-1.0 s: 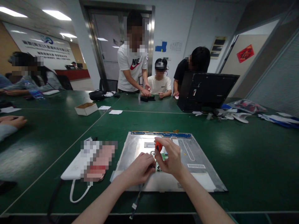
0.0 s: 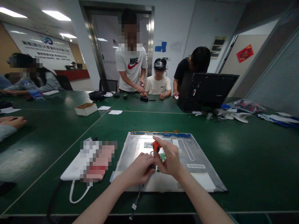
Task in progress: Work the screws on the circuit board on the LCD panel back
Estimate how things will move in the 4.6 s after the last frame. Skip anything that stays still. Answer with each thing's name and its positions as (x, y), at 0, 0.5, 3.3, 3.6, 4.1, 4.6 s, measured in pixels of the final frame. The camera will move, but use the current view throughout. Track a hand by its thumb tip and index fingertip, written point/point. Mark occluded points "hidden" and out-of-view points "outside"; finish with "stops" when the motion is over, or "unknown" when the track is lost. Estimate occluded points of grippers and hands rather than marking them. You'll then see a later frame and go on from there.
orange-handled screwdriver: (156, 147) (157, 148) (161, 150) (161, 149) (184, 140) (195, 169)
left hand: (154, 170)/(157, 169) (154, 170)/(156, 168) (154, 171)/(157, 168) (155, 173)/(155, 167) (142, 158)/(145, 153) (135, 177)/(135, 162)
right hand: (155, 153)/(152, 138) (156, 154)/(154, 141) (157, 152)/(159, 142) (158, 152)/(160, 141) (178, 139)/(179, 130) (195, 169)/(194, 164)

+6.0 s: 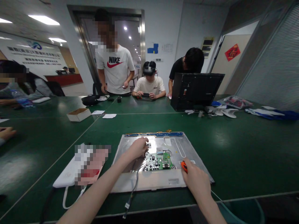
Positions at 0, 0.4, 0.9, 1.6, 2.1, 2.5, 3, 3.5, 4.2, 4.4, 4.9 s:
orange-handled screwdriver: (184, 167) (189, 156) (174, 135) (179, 140) (178, 140) (178, 140) (177, 139) (178, 138) (179, 128) (180, 127) (177, 133)
left hand: (147, 146)/(149, 144) (151, 145)/(153, 146) (169, 152)/(169, 152) stops
right hand: (185, 168)/(184, 164) (185, 155)/(183, 152) (173, 122)/(166, 132) (180, 127)/(172, 134) (179, 127)/(173, 134) (178, 127)/(172, 135) (179, 127)/(173, 134) (179, 127)/(173, 133) (178, 127)/(178, 128) (176, 128)/(181, 122) (174, 135)/(178, 124)

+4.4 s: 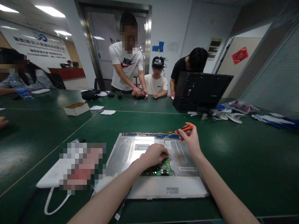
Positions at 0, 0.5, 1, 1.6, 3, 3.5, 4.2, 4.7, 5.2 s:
orange-handled screwdriver: (183, 129) (180, 136) (176, 138) stops
right hand: (179, 130)/(185, 124) (176, 139)/(182, 126) (172, 142)/(177, 129) (171, 143)/(176, 130) (173, 144)/(176, 132) (173, 143)/(175, 131) stops

